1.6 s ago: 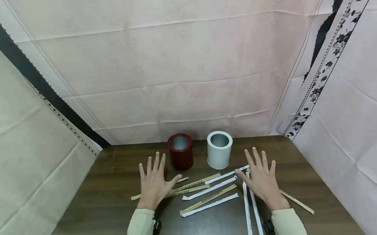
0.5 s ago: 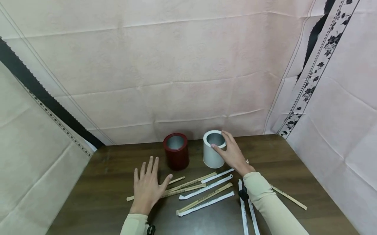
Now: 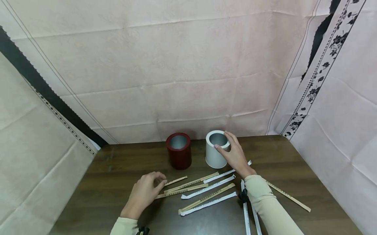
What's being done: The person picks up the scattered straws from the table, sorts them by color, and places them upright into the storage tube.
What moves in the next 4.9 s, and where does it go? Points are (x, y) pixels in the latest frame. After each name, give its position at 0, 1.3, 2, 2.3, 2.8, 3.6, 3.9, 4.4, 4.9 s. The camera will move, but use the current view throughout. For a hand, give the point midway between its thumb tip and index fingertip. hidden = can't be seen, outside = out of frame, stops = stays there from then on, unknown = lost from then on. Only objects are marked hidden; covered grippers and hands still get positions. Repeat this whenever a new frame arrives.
tan paper-wrapped straw: (180, 191) (177, 189) (184, 146) (190, 123) (206, 119) (222, 137) stops
left hand: (165, 181) (172, 190) (181, 154) (190, 128) (206, 123) (216, 137) (214, 141) (207, 175) (205, 186)

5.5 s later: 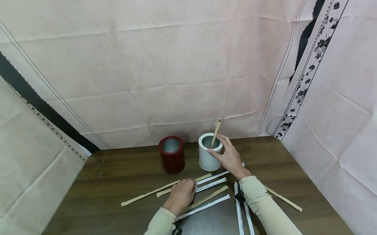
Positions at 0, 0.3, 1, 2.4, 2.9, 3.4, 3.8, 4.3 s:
tan paper-wrapped straw: (175, 188) (175, 188) (175, 188) (185, 184) (187, 184) (183, 178) (191, 143) (205, 122)
white paper-wrapped straw: (199, 189) (187, 184) (166, 144) (179, 198) stops
left hand: (194, 190) (185, 183) (167, 146) (182, 186) (187, 184) (182, 180) (191, 143) (204, 119)

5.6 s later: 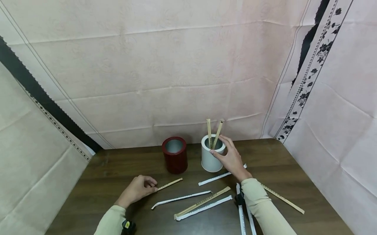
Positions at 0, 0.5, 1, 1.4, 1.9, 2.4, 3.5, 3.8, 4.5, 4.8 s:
tan paper-wrapped straw: (156, 190) (160, 188) (185, 150) (214, 125) (222, 141) stops
tan paper-wrapped straw: (203, 202) (203, 202) (203, 202) (203, 202) (203, 202) (203, 202) (202, 170) (208, 123) (211, 131) hidden
left hand: (156, 187) (159, 188) (184, 148) (214, 122) (217, 138) (197, 172) (199, 172) (207, 125) (205, 141) (197, 144)

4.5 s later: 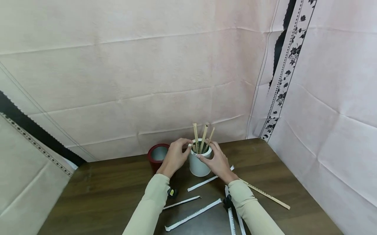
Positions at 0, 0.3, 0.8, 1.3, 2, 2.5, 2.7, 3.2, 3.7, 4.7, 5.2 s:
tan paper-wrapped straw: (263, 193) (263, 193) (263, 193) (263, 193) (249, 189) (248, 178) (238, 160) (197, 127) (189, 145) stops
left hand: (191, 145) (182, 148) (195, 147) (199, 147) (198, 149) (197, 149) (197, 149) (197, 149) (197, 149) (186, 150) (162, 151)
right hand: (200, 147) (200, 147) (202, 147) (218, 154) (252, 191) (252, 180) (242, 161) (201, 132) (202, 146) (200, 149) (204, 148)

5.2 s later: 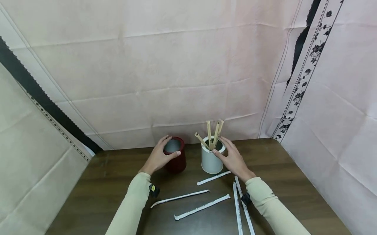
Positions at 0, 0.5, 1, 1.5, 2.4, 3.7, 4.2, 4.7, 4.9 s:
white paper-wrapped straw: (245, 208) (245, 208) (246, 203) (229, 180) (169, 148) stops
white paper-wrapped straw: (238, 213) (238, 213) (238, 213) (238, 213) (238, 213) (237, 207) (200, 155) (163, 141) (164, 153)
left hand: (174, 144) (171, 148) (170, 149) (171, 150) stops
right hand: (215, 144) (227, 151) (246, 202) (229, 175) (169, 145) (238, 206) (197, 152) (162, 142) (165, 155)

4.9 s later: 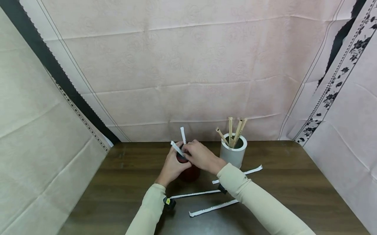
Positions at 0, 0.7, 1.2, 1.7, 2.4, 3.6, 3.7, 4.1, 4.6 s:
white paper-wrapped straw: (218, 206) (217, 208) (217, 212) (215, 175) (194, 138) (198, 147) stops
left hand: (188, 151) (188, 151) (188, 151) (188, 151) (188, 151) (183, 144) (182, 143) (181, 169) (190, 195)
right hand: (181, 153) (215, 200) (217, 212) (214, 180) (191, 139) (191, 149) stops

